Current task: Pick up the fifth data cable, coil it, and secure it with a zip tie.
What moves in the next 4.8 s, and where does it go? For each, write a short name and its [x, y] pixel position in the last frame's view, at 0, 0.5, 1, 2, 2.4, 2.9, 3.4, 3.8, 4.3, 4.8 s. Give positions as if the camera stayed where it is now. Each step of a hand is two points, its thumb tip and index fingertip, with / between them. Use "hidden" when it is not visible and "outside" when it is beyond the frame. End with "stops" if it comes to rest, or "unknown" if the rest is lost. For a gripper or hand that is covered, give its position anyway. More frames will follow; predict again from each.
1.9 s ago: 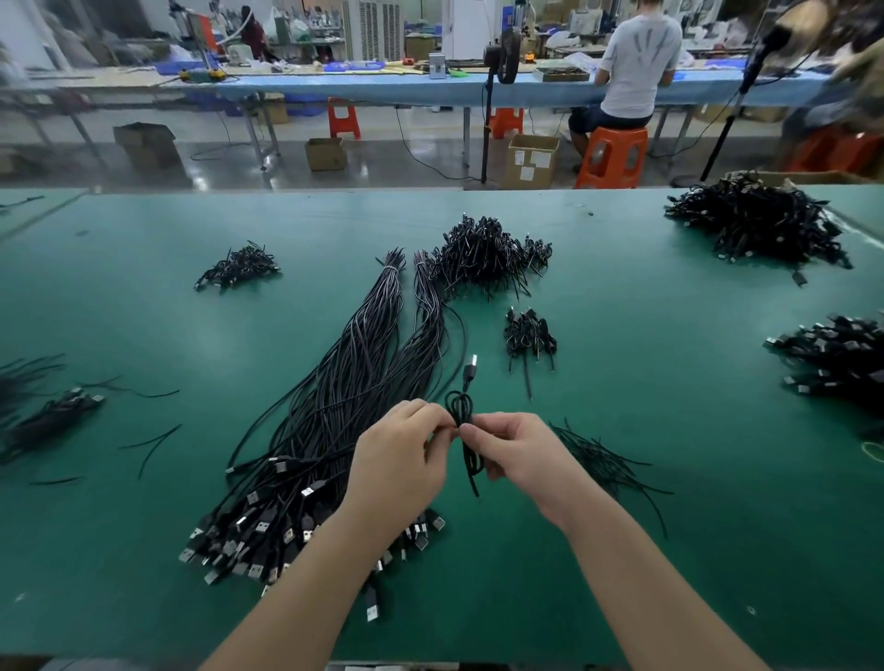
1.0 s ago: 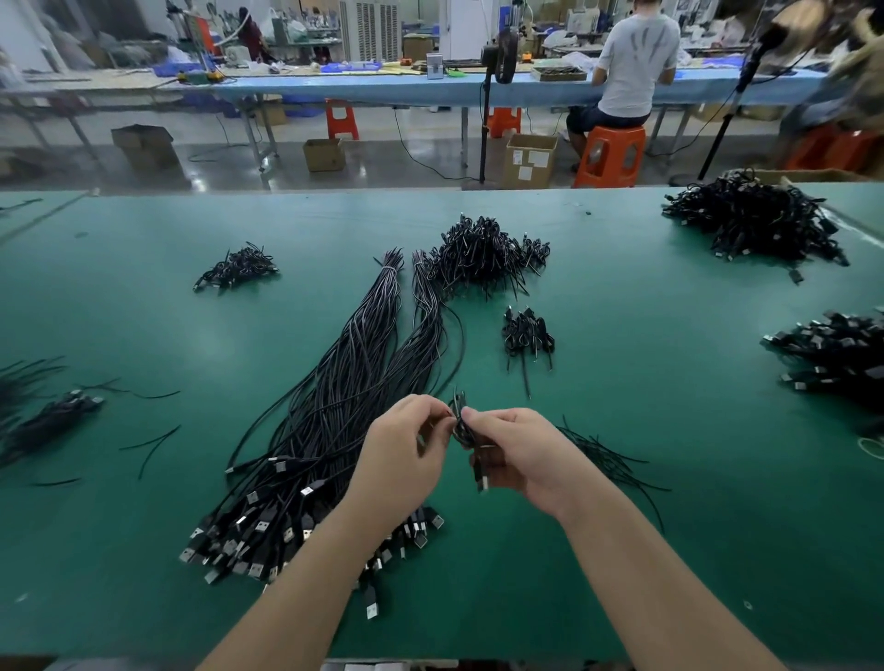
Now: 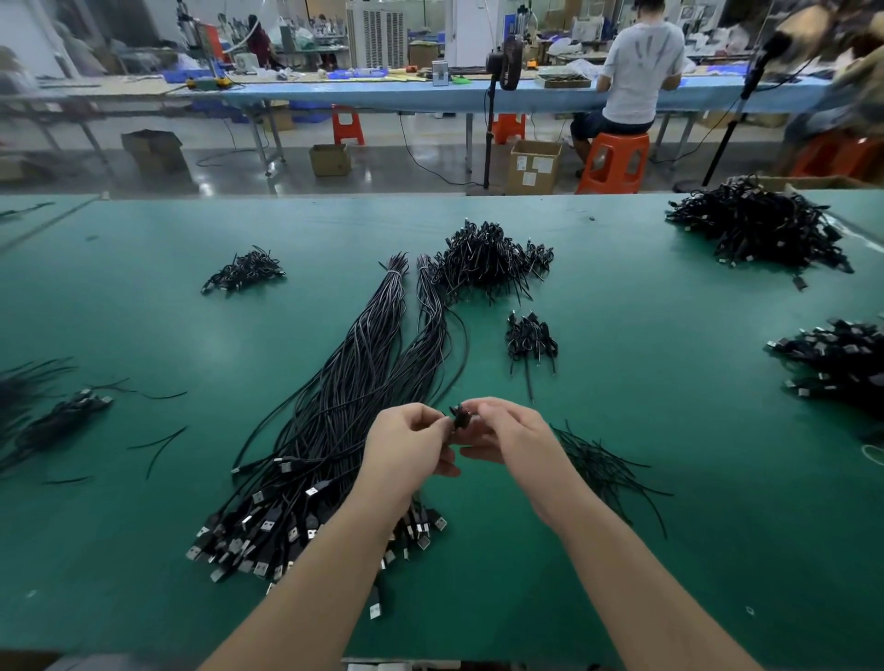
black USB data cable: [460, 418] [482, 439] [481, 435] [477, 422] [473, 408] [484, 417] [499, 405] [500, 434] [491, 412] [510, 441]
left hand: [444, 422]/[451, 431] [459, 417]/[458, 425] [468, 424]/[466, 430] [461, 412]/[462, 419] [457, 412]/[463, 423] [462, 411]/[464, 413] [472, 411]/[477, 419] [480, 417]/[480, 422] [475, 413]/[479, 426] [480, 420]/[476, 427]
right hand: [479, 407]/[454, 415] [470, 420]/[472, 447] [473, 426]/[464, 447] [476, 416]/[465, 416] [480, 425]/[466, 403] [479, 413]/[473, 428] [497, 419]/[487, 412] [488, 412]/[483, 440] [487, 424]/[480, 413] [501, 414]/[488, 418]

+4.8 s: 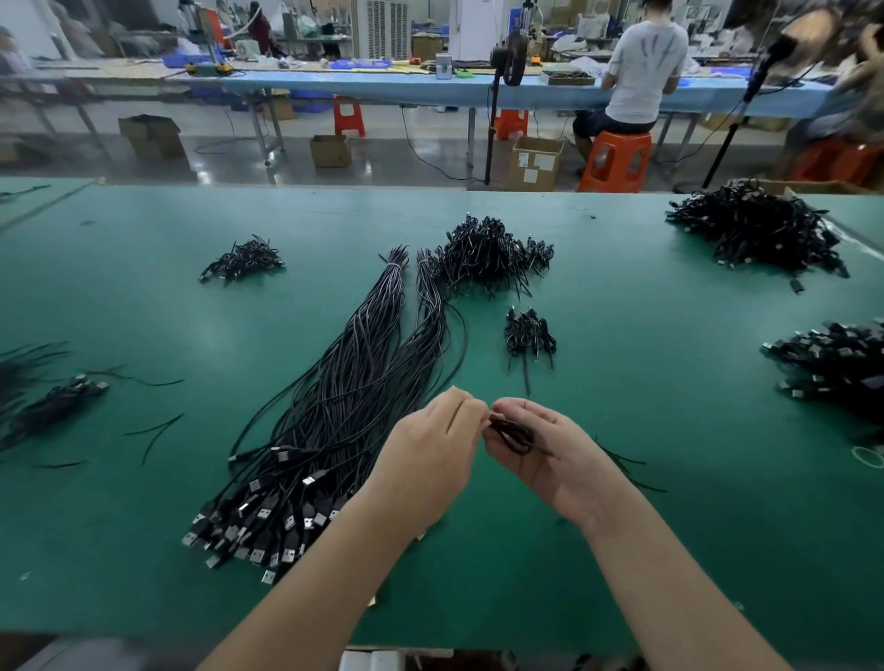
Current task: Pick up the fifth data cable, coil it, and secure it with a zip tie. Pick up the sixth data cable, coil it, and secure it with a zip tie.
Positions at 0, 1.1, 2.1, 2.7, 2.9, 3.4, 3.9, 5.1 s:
black USB data cable: [510, 433] [517, 412] [486, 341] [498, 334] [511, 331] [515, 337] [515, 337] hidden
black USB data cable: hidden hidden hidden hidden hidden hidden [415, 444] [437, 410]
left hand: [480, 412]/[475, 419] [413, 386]/[410, 355] [408, 396]/[402, 377] [410, 396]/[402, 375] [409, 396]/[402, 375] [408, 395]/[401, 380] [411, 394]/[402, 377] [410, 434]/[405, 393]
right hand: [500, 407]/[487, 410] [517, 415]/[527, 405] [497, 330]/[484, 333] [480, 342]/[484, 343] [503, 345]/[504, 345] [433, 380]/[433, 386] [427, 461]/[414, 444] [440, 431]/[422, 422]

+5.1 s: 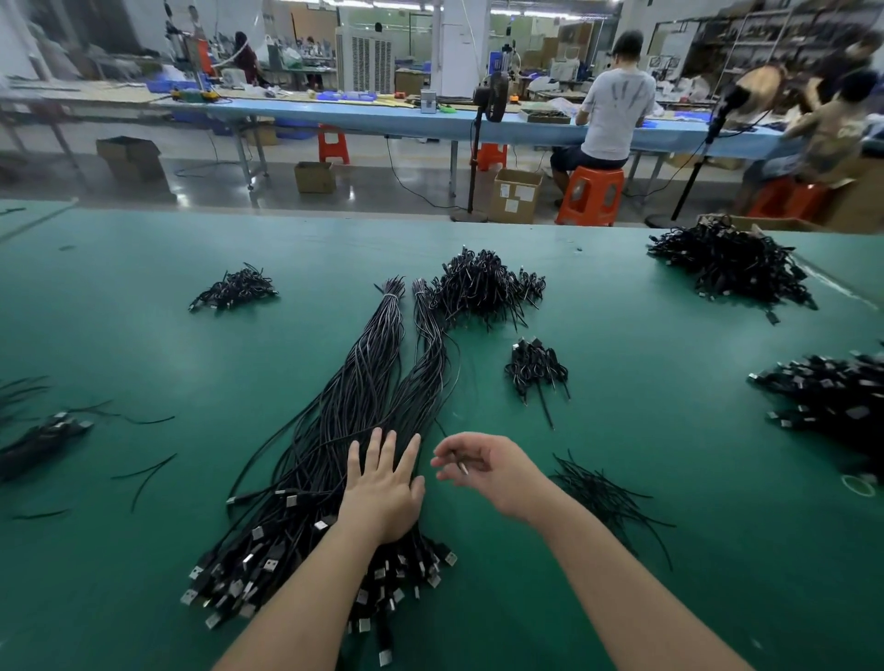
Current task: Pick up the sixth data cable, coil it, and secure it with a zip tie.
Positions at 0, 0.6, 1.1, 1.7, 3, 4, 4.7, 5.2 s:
black USB data cable: [450, 450] [462, 401] [475, 428] [468, 411] [478, 447] [429, 447] [422, 450] [444, 470]
left hand: [417, 472]/[410, 428] [414, 467]/[399, 427] [409, 376]/[443, 385] [458, 366]/[486, 375] [480, 471]/[510, 470] [417, 433]/[439, 424] [400, 423]/[422, 418] [446, 447]/[472, 456]
right hand: [453, 471]/[435, 462] [445, 390]/[436, 431] [458, 385]/[470, 436] [464, 403]/[463, 441] [472, 394]/[462, 408] [450, 446]/[438, 460] [432, 481]/[439, 491] [437, 458]/[448, 475]

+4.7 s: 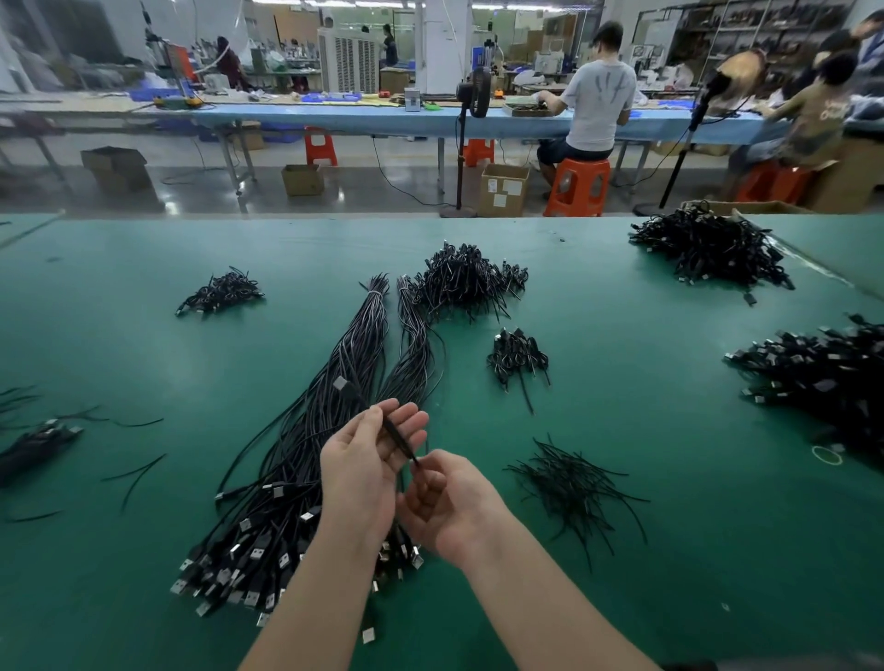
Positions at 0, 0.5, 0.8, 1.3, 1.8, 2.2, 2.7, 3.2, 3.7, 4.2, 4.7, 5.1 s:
black USB data cable: [398, 436] [417, 453] [429, 481] [405, 462] [393, 413] [416, 424] [445, 459] [448, 449] [453, 447] [413, 425] [413, 424] [425, 430]
left hand: [375, 411]/[397, 406] [416, 430]/[440, 437] [427, 466]/[454, 478] [393, 438]/[413, 438] [364, 388]/[387, 384] [414, 391]/[441, 395] [444, 445]/[467, 459] [443, 436]/[470, 444] [445, 434]/[471, 440] [394, 407]/[420, 395] [398, 401]/[422, 394] [413, 407]/[427, 403]
right hand: [410, 466]/[415, 474] [414, 444]/[423, 458] [422, 393]/[419, 406] [412, 391]/[395, 420] [425, 433]/[410, 428] [428, 452]/[425, 456] [456, 387]/[458, 427] [468, 381]/[458, 403] [458, 379]/[450, 399] [457, 433]/[438, 432] [432, 466]/[435, 471] [438, 473]/[434, 481]

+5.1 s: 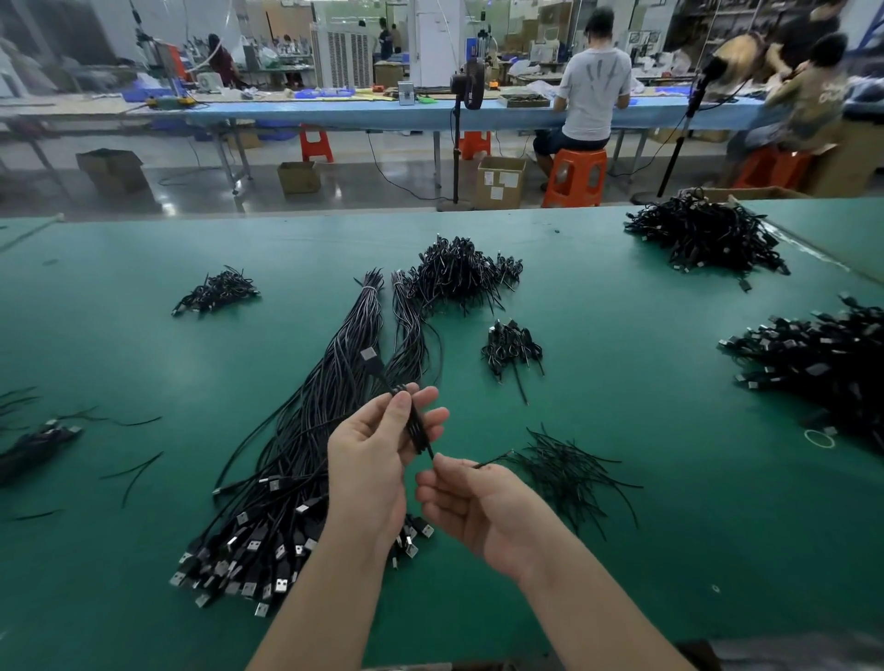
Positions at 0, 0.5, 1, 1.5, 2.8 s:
black USB data cable: [413, 421] [393, 415] [436, 433] [449, 441] [474, 447]
left hand: [401, 398]/[415, 394] [384, 389]/[394, 384] [434, 399]/[452, 402] [454, 421]/[467, 421] [456, 424]/[445, 415]
right hand: [427, 463]/[423, 470] [446, 461]/[458, 507] [426, 462]/[419, 430] [439, 461]/[429, 448] [465, 459]/[459, 463]

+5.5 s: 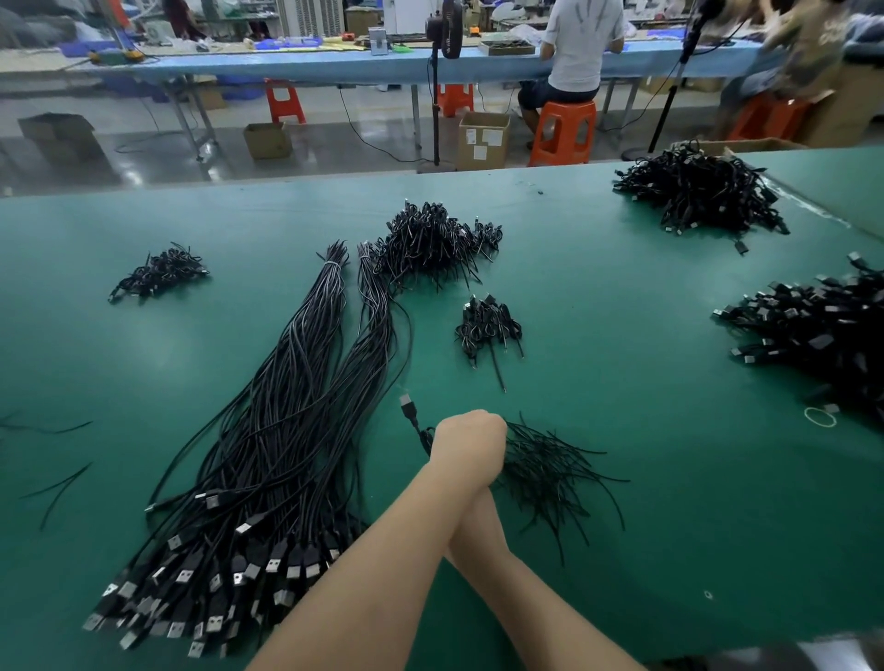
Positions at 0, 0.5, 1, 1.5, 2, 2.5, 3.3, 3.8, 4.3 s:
black USB data cable: [427, 440] [426, 441] [428, 420] [436, 444] [434, 444] [435, 442] [427, 458] [414, 479] [395, 502]
thin black zip tie: hidden hidden hidden [426, 458] [450, 452] [449, 443] [436, 445] [425, 461] [412, 483]
left hand: [467, 446]/[483, 447] [468, 447]/[490, 452] [477, 435]/[496, 432] [415, 458]/[427, 452] [426, 457]/[439, 448] [421, 456]/[435, 451] [424, 465]/[430, 435] [417, 461]/[411, 471] [412, 487]/[396, 499]
right hand: [438, 492]/[428, 497] [428, 490]/[447, 490] [440, 496]/[431, 485] [437, 458]/[435, 489] [437, 458]/[433, 488] [436, 456]/[423, 471] [433, 464]/[425, 487] [426, 473]/[420, 499] [410, 496]/[421, 509]

